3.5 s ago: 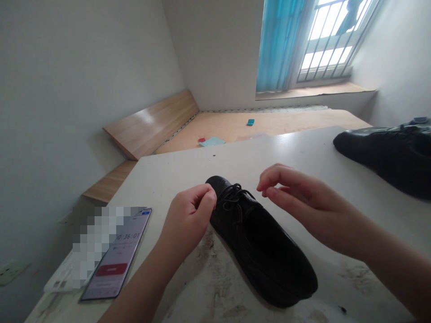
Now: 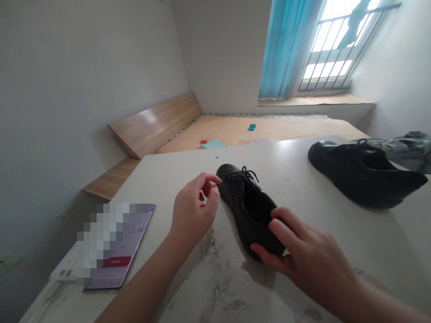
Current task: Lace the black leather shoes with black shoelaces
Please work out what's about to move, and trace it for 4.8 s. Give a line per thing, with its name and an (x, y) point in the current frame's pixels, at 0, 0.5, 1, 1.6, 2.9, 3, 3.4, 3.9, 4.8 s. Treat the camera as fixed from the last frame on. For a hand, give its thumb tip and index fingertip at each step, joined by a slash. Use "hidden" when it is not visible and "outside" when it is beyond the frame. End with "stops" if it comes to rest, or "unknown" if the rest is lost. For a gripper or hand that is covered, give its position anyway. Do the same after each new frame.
black leather shoe: (251, 208) (240, 238) (241, 236) (246, 231) (247, 234) (246, 234) (247, 228) (248, 226) (244, 236)
black shoelace: (242, 177) (242, 199) (237, 195) (261, 187) (249, 204) (249, 204) (237, 208) (251, 203) (236, 202)
left hand: (213, 188)/(220, 185) (229, 206)/(230, 199) (231, 205)/(231, 204) (234, 208)/(235, 211) (237, 209)/(236, 215) (238, 206)/(236, 215) (214, 192)/(188, 226) (175, 269)/(164, 268) (223, 199)/(221, 205)
right hand: (259, 239)/(271, 239) (264, 292)/(254, 260) (244, 193)/(245, 199) (273, 168)/(273, 175) (247, 215)/(239, 206) (247, 216)/(239, 207) (253, 207)/(251, 214) (287, 187)/(294, 227) (250, 206)/(251, 211)

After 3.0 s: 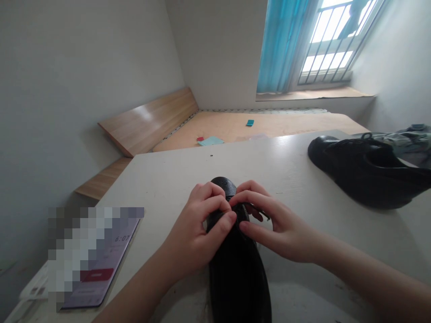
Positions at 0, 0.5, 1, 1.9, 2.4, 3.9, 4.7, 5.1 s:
black shoelace: (242, 211) (225, 219) (240, 217) (228, 208) (228, 210) (222, 203) (234, 203) (231, 226)
left hand: (230, 213)/(227, 224) (190, 206)/(165, 243) unknown
right hand: (240, 225)/(231, 214) (246, 216)/(244, 225) (286, 196)/(294, 250) (244, 212)/(245, 218) (241, 209)/(246, 213) (253, 191)/(261, 204) (261, 193)/(270, 212) (253, 259)/(253, 253)

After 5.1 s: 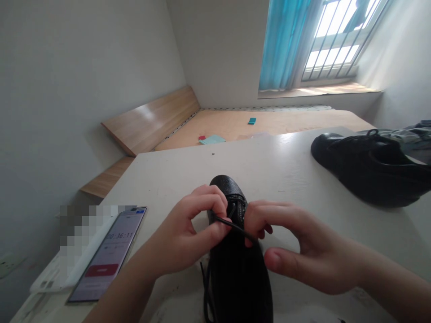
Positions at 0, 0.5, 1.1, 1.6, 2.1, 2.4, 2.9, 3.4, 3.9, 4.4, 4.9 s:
black shoelace: (232, 223) (240, 225) (251, 228) (234, 214) (228, 204) (219, 195) (230, 210) (238, 205) (231, 189) (227, 172) (221, 221)
right hand: (254, 255)/(254, 250) (243, 247)/(233, 247) (295, 212)/(267, 244) (244, 208)/(259, 223) (249, 197)/(248, 184) (247, 198)/(246, 201) (246, 205)/(249, 209) (244, 202)/(247, 208) (251, 193)/(246, 199) (265, 166)/(273, 186) (290, 215)/(289, 255)

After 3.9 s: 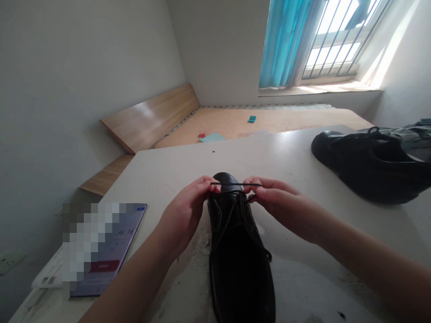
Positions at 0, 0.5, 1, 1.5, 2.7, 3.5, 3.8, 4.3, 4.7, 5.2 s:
black shoelace: (232, 186) (228, 168) (224, 216) (218, 200) (233, 193) (236, 189) (238, 175) (237, 184) (232, 175) (228, 166)
left hand: (212, 182)/(218, 191) (192, 177)/(187, 191) (138, 169)/(125, 227) (173, 288)/(175, 300) (221, 189)/(219, 201) (220, 189)/(217, 201) (219, 189)/(218, 201) (218, 185)/(215, 196) (209, 177)/(209, 192) (197, 167)/(197, 181)
right hand: (253, 189)/(248, 195) (267, 163)/(275, 182) (293, 210)/(292, 249) (242, 195)/(233, 193) (252, 199)/(251, 196) (241, 205)/(249, 206) (261, 166)/(258, 175) (248, 199)/(261, 206) (262, 174)/(262, 194) (273, 175)/(291, 193)

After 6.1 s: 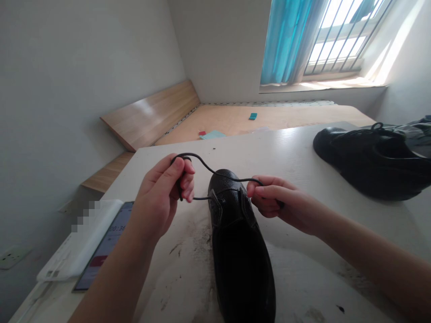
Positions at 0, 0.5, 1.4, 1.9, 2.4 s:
black shoelace: (219, 174) (227, 179) (223, 176) (227, 175) (212, 177)
left hand: (185, 157)/(191, 173) (215, 185)/(200, 207) (196, 164)/(189, 184) (227, 193)/(249, 179) (229, 198)/(226, 204)
right hand: (252, 190)/(252, 199) (252, 191)/(252, 200) (249, 192)/(249, 201) (235, 196)/(228, 183) (206, 195)/(224, 209)

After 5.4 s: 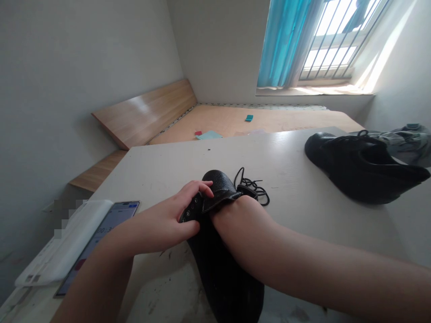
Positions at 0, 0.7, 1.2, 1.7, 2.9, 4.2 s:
black leather shoe: (224, 249) (226, 246) (229, 248) (232, 239) (232, 265) (236, 281)
black insole: hidden hidden hidden (311, 105) (228, 213) (220, 214)
left hand: (193, 224)/(212, 200) (195, 222)/(213, 198) (204, 216)/(221, 193) (203, 217)/(228, 203) (211, 182)/(211, 188) (206, 182)/(203, 195)
right hand: (228, 228)/(211, 222) (230, 223)/(214, 220) (227, 219)/(230, 235) (321, 78)/(310, 95) (238, 204)/(214, 199) (257, 244)/(220, 228)

